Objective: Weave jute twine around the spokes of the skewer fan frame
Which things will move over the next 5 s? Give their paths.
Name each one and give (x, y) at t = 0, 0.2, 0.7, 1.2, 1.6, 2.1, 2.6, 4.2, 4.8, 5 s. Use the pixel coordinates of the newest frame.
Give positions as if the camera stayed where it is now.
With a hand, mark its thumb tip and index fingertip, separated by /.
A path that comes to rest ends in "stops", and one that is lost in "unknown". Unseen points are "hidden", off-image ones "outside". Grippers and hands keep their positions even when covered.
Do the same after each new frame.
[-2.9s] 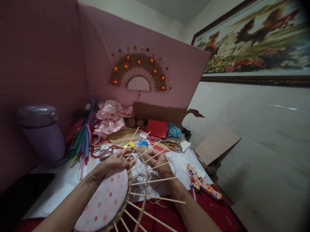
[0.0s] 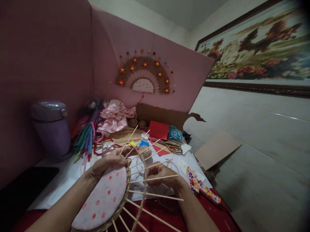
skewer fan frame with pink dotted center: hidden (122, 189) (119, 186) (117, 183) (116, 182) (116, 181) (115, 182) (116, 176) (125, 167) (126, 169)
strand of jute twine: (147, 173) (147, 172) (147, 171) (163, 174) (163, 172) (163, 176) (162, 182) (140, 171) (147, 160) (147, 163)
right hand: (147, 182)/(148, 182) (146, 177)/(146, 178) (147, 169)/(148, 171) (157, 159)/(156, 162) (163, 150)/(160, 156) (157, 166)/(155, 166) (158, 173)/(153, 171) (141, 170)/(136, 169) (147, 160)/(144, 154) (145, 163)/(144, 161)

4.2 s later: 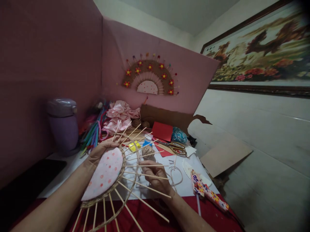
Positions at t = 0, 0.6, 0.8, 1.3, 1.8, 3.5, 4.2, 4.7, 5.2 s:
skewer fan frame with pink dotted center: (119, 171) (128, 164) (128, 165) (130, 164) (126, 171) hidden (120, 166) (120, 166) (116, 163)
strand of jute twine: (142, 168) (149, 158) (149, 161) (152, 157) (150, 158) (154, 173) (157, 171) (156, 173) (150, 173)
left hand: (120, 146)/(125, 134) (129, 141)/(134, 130) (131, 142)/(135, 132) (133, 140)/(137, 130) (129, 147)/(131, 135) unknown
right hand: (144, 167)/(138, 166) (150, 157)/(147, 152) (148, 160)/(147, 159) (153, 156)/(151, 154) (151, 160)/(148, 153) (157, 157)/(156, 160) (160, 161)/(162, 171) (157, 163)/(158, 172) (153, 162)/(151, 169)

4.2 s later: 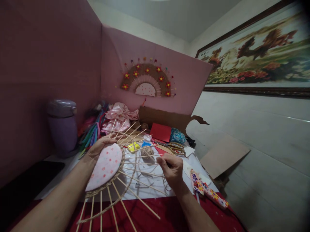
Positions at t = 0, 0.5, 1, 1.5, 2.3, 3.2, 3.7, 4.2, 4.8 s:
skewer fan frame with pink dotted center: (119, 166) (118, 166) (115, 163) (123, 168) (122, 167) (123, 168) (127, 166) (140, 163) (138, 159)
strand of jute twine: (155, 169) (154, 170) (149, 171) (143, 173) (143, 166) (143, 166) (145, 166) (157, 166) (154, 166)
left hand: (117, 143)/(122, 133) (117, 143)/(121, 132) (114, 140)/(118, 125) (123, 144)/(128, 130) (121, 143)/(124, 131) (123, 144)/(128, 132) (128, 142)/(129, 137) unknown
right hand: (158, 159)/(161, 169) (156, 160)/(157, 170) (151, 160)/(150, 168) (139, 185)/(139, 187) (141, 165)/(140, 167) (142, 165)/(143, 166) (145, 162)/(144, 164) (156, 156)/(159, 155) (155, 156)/(156, 154)

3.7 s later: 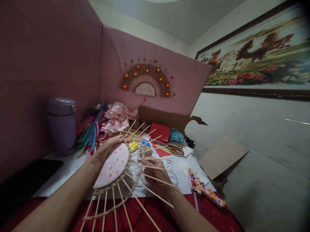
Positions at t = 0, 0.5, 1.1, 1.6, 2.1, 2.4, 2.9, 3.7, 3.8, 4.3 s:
skewer fan frame with pink dotted center: (125, 164) (138, 162) (137, 158) (133, 154) (130, 152) (127, 150) (125, 148) (124, 147) (123, 147) (126, 146)
strand of jute twine: (143, 164) (156, 164) (152, 165) (152, 162) (154, 159) (161, 170) (163, 168) (161, 166) (164, 168) (144, 169)
right hand: (143, 160)/(142, 162) (154, 155)/(157, 154) (153, 155)/(155, 153) (153, 155)/(153, 151) (154, 153)/(152, 156) (160, 150)/(159, 154) (166, 146)/(165, 151) (161, 152)/(161, 158) (166, 149)/(165, 157) (142, 165)/(147, 171)

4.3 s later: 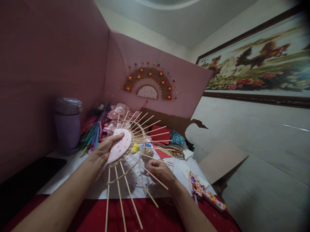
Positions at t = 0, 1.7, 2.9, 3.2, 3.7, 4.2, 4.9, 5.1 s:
skewer fan frame with pink dotted center: (129, 147) (149, 153) (124, 133) (122, 132) (119, 131) (123, 132) (129, 139) (133, 142)
strand of jute twine: (147, 169) hidden (152, 170) (156, 172) (166, 162) (173, 167) (163, 166) (151, 152)
left hand: (124, 137)/(126, 136) (138, 142)/(142, 141) (113, 128)/(116, 125) (110, 128)/(114, 125) (106, 128)/(109, 124) (111, 130)/(113, 127) (118, 130)/(122, 126) (124, 133)/(128, 130)

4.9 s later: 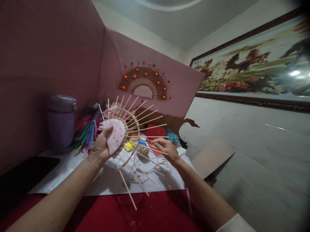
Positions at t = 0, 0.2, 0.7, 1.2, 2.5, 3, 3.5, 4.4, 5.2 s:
skewer fan frame with pink dotted center: (124, 137) (129, 140) (136, 146) (128, 140) (129, 141) (129, 142) (128, 141) (127, 141) (129, 142)
strand of jute twine: (157, 162) (147, 149) (165, 163) (167, 161) (163, 160) (162, 160) (166, 162) (164, 162) (147, 149)
left hand: (114, 128)/(118, 125) (120, 131)/(124, 128) (128, 137)/(132, 135) (118, 131)/(123, 128) (120, 132)/(123, 130) (121, 134)/(123, 132) (120, 133)/(123, 129) (118, 132)/(123, 128) (121, 133)/(125, 130)
right hand: (154, 143)/(150, 144) (145, 141)/(140, 138) (139, 150)/(135, 145) (151, 151)/(148, 151) (179, 139)/(175, 142) (171, 141)/(171, 146) (208, 140)/(201, 150) (211, 144)/(212, 150) (143, 141)/(141, 143)

